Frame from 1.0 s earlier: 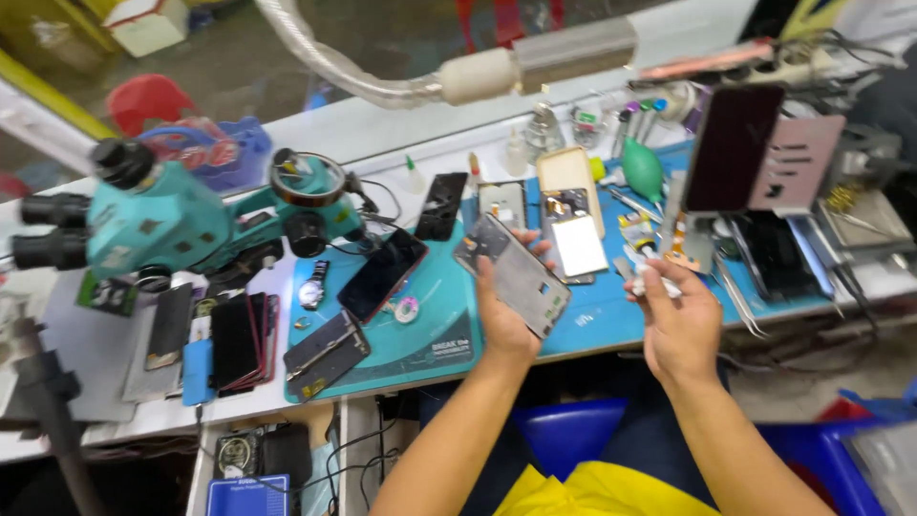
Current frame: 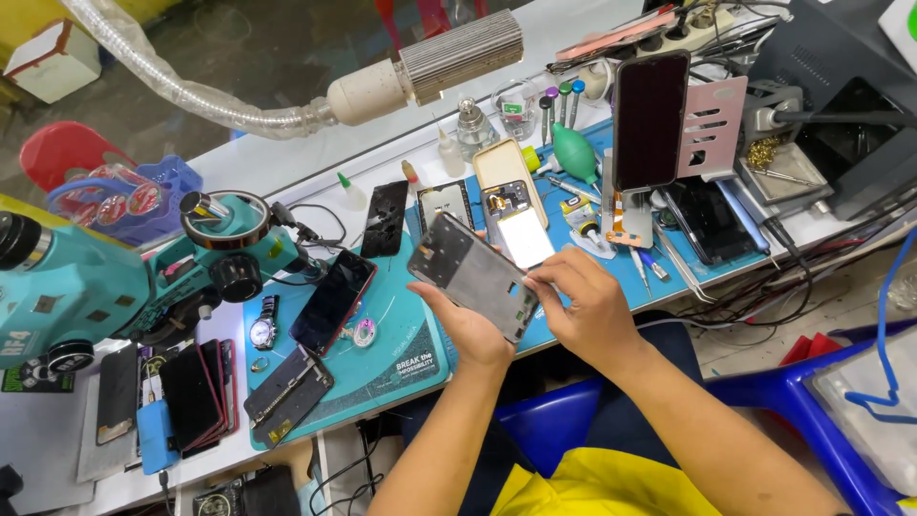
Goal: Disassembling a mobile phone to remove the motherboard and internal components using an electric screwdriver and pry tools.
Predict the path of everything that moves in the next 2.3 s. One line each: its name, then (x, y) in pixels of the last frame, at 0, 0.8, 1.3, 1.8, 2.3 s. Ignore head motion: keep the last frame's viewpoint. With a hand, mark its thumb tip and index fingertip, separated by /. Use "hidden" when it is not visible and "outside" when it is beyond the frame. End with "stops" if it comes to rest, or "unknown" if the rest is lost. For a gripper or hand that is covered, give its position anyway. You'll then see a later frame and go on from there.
gray phone frame: (473, 277) (498, 294) (503, 290) (456, 269) (494, 301)
left hand: (432, 272)/(457, 231) (441, 290)/(498, 246) (443, 303)/(528, 272) (383, 297)/(469, 232) (443, 313)/(511, 257)
right hand: (530, 276)/(528, 280) (513, 239)/(517, 249) (487, 270)/(485, 280) (490, 316)/(482, 329) (510, 257)/(504, 266)

